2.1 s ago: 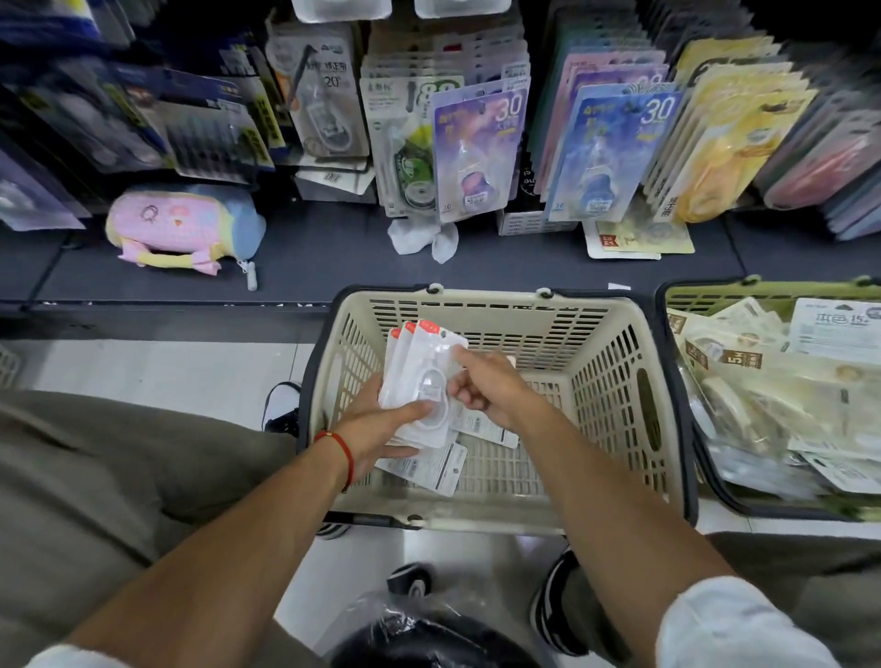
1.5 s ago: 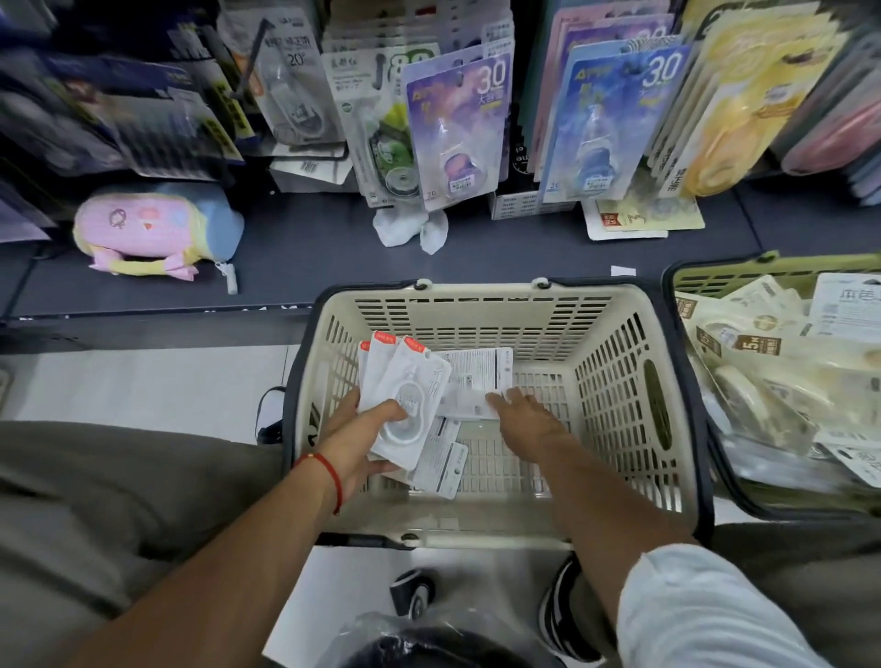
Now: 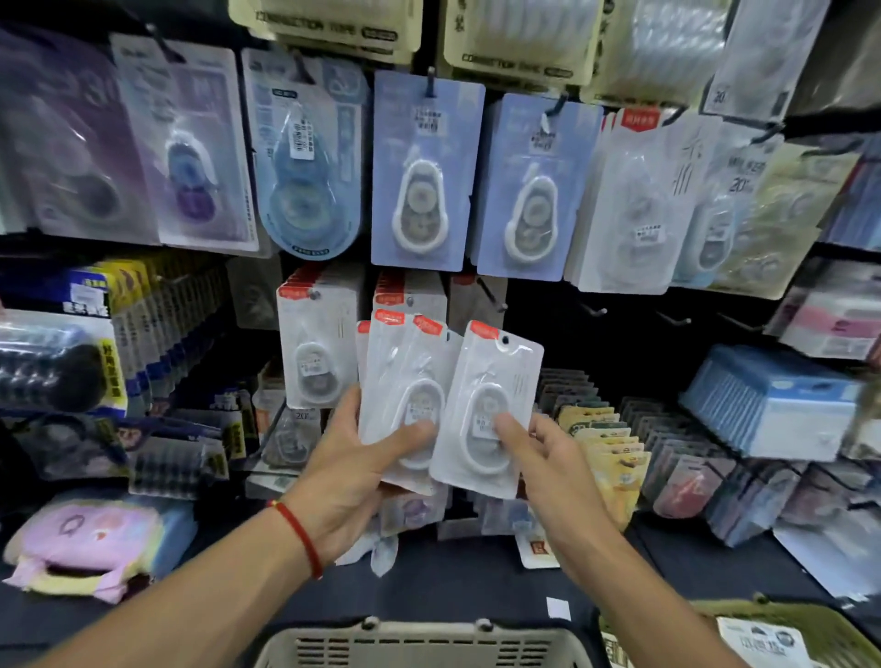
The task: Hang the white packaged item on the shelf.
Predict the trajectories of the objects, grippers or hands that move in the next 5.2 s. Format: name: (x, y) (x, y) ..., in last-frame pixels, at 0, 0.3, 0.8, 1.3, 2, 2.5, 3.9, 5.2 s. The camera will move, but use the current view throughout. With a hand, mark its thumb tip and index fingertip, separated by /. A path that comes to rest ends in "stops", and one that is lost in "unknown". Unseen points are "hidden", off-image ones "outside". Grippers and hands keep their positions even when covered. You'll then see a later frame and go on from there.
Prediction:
white correction tape pack: (486, 409) (503, 368) (489, 349) (449, 335) (449, 335) hidden hidden hidden
white correction tape pack: (417, 398) (394, 389) (392, 391) (416, 402) (509, 374) (486, 341) hidden hidden
white correction tape pack: (387, 386) (356, 367) (351, 365) (373, 378) (380, 385) (384, 389) (505, 373) hidden
white correction tape pack: (365, 375) (334, 359) (331, 361) (353, 366) hidden hidden (383, 401) (496, 368)
left hand: (435, 434)/(407, 381) (407, 421)/(374, 362) (410, 420)/(370, 365) (435, 446)/(394, 388) (383, 390)/(381, 373) (388, 399)/(384, 377) (383, 431)/(379, 391) (398, 453)/(424, 400)
right hand: (500, 415)/(486, 418) (527, 374)/(517, 375) (516, 372)/(526, 377) (426, 416)/(423, 420) (523, 362)/(522, 363) (496, 405)/(522, 389) (529, 361)/(529, 361) (502, 388)/(517, 370)

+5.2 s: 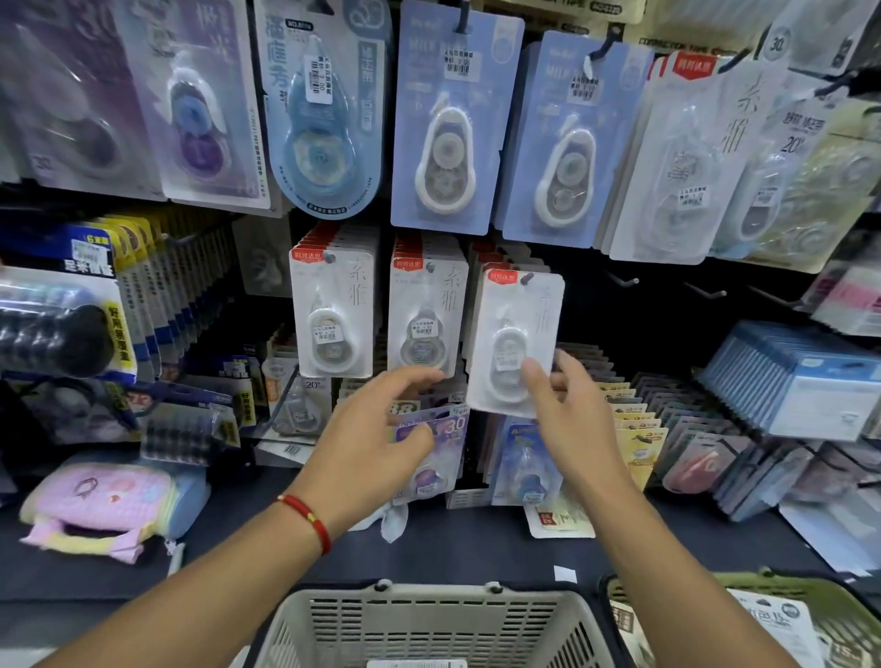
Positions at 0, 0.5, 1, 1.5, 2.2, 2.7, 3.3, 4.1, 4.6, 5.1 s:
white correction tape pack: (513, 340) (502, 313) stops
white correction tape pack: (417, 664) (417, 664) (417, 664) (417, 664) (417, 664) (417, 664) (417, 664) (417, 664) outside (478, 647)
white correction tape pack: hidden hidden outside outside outside outside outside outside outside (445, 660)
left hand: (418, 425)/(447, 371) (425, 424)/(447, 353) (362, 531)/(390, 501) outside outside outside outside outside outside outside/(412, 638)
right hand: (526, 361)/(539, 343) (480, 372)/(493, 320) (453, 450)/(444, 442) outside outside outside outside/(460, 660) outside outside (502, 603)/(489, 596)

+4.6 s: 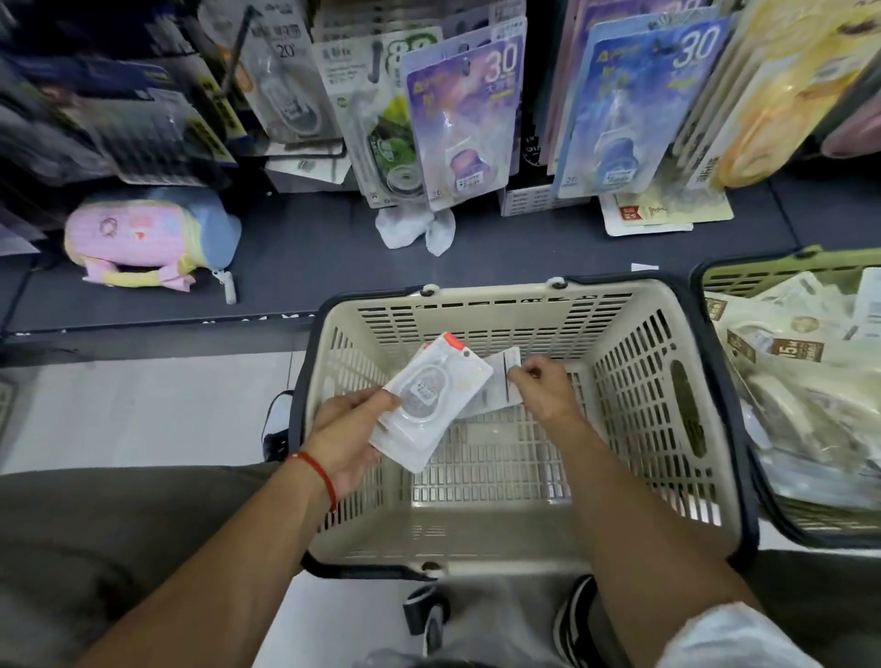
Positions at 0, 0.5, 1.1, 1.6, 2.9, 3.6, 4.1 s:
white correction tape pack: (493, 383) (535, 337) (570, 201) outside outside hidden hidden
white correction tape pack: (429, 397) (488, 345) (494, 221) outside outside outside hidden
white correction tape pack: (410, 430) (454, 339) (470, 300) (452, 62) outside outside outside
left hand: (397, 403)/(401, 399) (464, 392)/(455, 329) (538, 183)/(532, 177) outside outside outside (525, 16)/outside
right hand: (511, 377)/(517, 381) (567, 292)/(551, 286) (597, 65)/(629, 78) outside outside outside outside

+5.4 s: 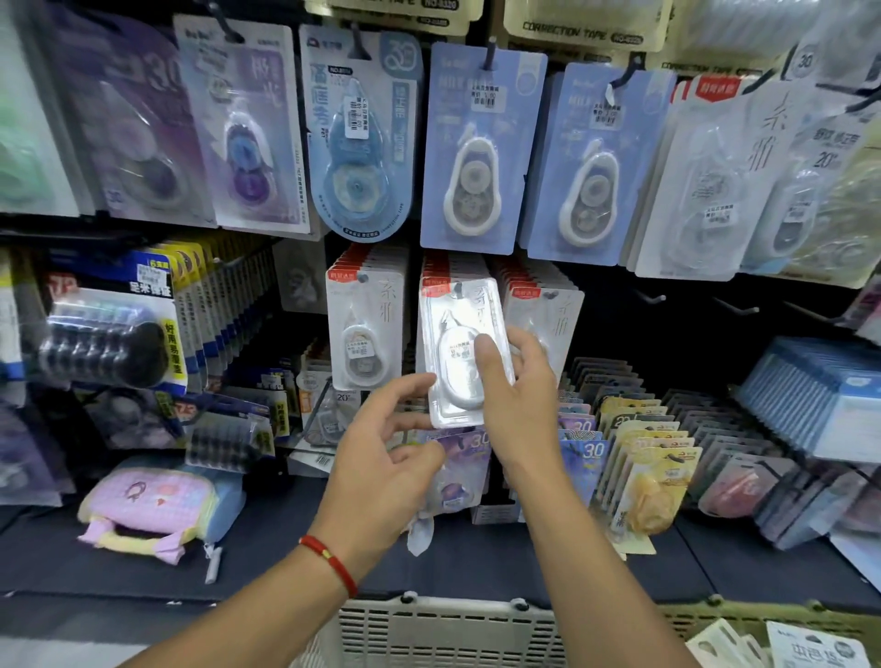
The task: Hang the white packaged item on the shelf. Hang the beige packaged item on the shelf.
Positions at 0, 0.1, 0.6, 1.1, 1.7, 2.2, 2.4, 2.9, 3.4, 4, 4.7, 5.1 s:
white correction tape pack: (464, 351) (461, 354) (447, 342) stops
off-white shopping basket: (454, 638) (454, 638) (454, 638) outside outside outside outside stops
green shopping basket: (771, 638) (771, 638) (771, 638) (771, 638) (771, 638) outside outside outside outside outside stops
left hand: (433, 446)/(438, 380) (431, 439)/(433, 376) (453, 446)/(468, 371) outside/(377, 606) outside outside outside outside outside outside outside outside
right hand: (482, 335)/(489, 326) (476, 340)/(492, 327) (531, 414)/(528, 356) (579, 615)/(566, 568) outside outside outside outside outside outside outside outside

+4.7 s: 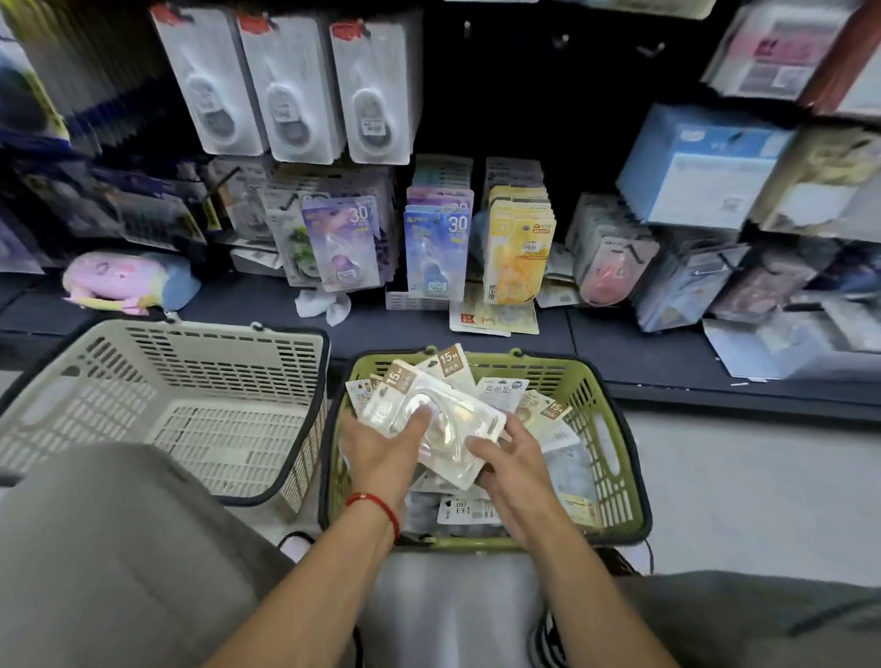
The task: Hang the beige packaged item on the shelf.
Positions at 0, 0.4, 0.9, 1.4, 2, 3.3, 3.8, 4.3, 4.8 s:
beige correction tape pack: (541, 417) (541, 417) (541, 417) (541, 417) (541, 435) (469, 96) (452, 30) (452, 30) hidden
beige correction tape pack: (501, 397) (484, 402) (453, 387) (425, 412) (413, 418) (351, 169) (395, 166) (440, 142) (478, 93)
beige correction tape pack: (440, 424) (404, 422) (406, 422) (407, 430) (394, 433) (335, 185) (370, 180) (389, 150) (376, 141)
beige correction tape pack: (406, 413) (376, 416) (388, 423) (387, 425) (383, 447) (312, 182) (347, 173) (364, 151) (332, 134)
left hand: (430, 402)/(364, 395) (403, 410)/(394, 393) (416, 397)/(394, 385) (425, 401)/(412, 386) (413, 406)/(397, 390) (351, 151)/(311, 137) (395, 146)/(349, 137) (431, 163)/(392, 132) (394, 150)/(354, 123)
right hand: (465, 441)/(468, 411) (486, 408)/(492, 415) (464, 416)/(464, 414) (466, 400)/(460, 391) (526, 446)/(543, 438) (482, 91)/(495, 89) (436, 121)/(433, 143) (449, 130)/(457, 138) (486, 82)/(498, 81)

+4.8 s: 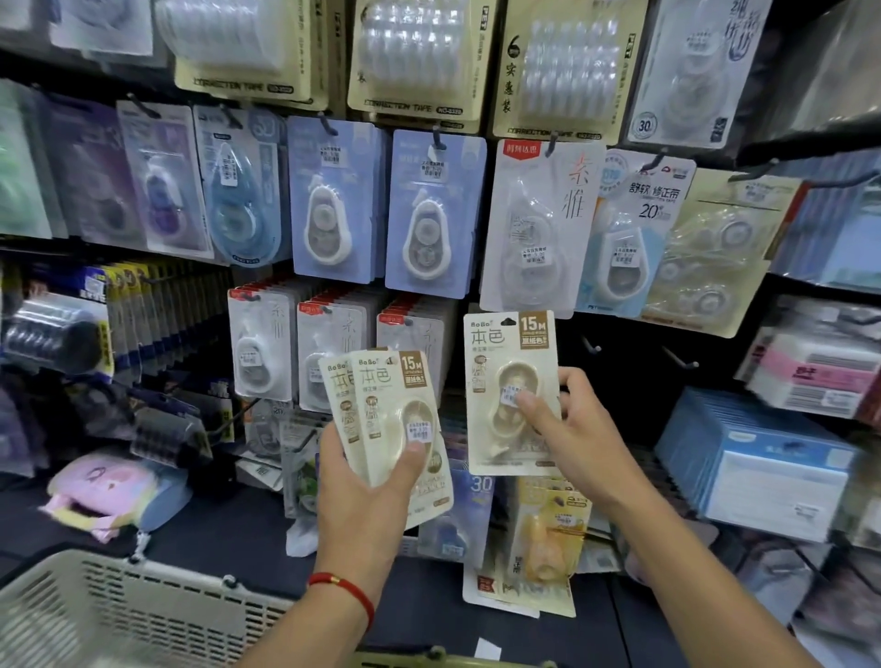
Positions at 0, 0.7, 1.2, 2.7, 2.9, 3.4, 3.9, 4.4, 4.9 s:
beige correction tape pack: (512, 393) (493, 352) hidden hidden hidden hidden hidden hidden hidden
beige correction tape pack: (402, 435) (428, 443) (489, 413) (462, 365) hidden hidden hidden hidden hidden
beige correction tape pack: (358, 427) (378, 431) (412, 445) (503, 399) (502, 400) (487, 360) (488, 339) stops
left hand: (420, 446)/(382, 416) (445, 451)/(403, 419) (435, 444)/(409, 420) (457, 498)/(448, 426) (467, 497)/(454, 424) (420, 444)/(421, 378) (404, 472)/(422, 394) outside outside
right hand: (520, 388)/(532, 382) (493, 411)/(484, 406) (497, 413)/(502, 400) (515, 400)/(513, 390) (513, 390)/(516, 397) (486, 419)/(489, 370) (500, 402)/(500, 358) outside outside

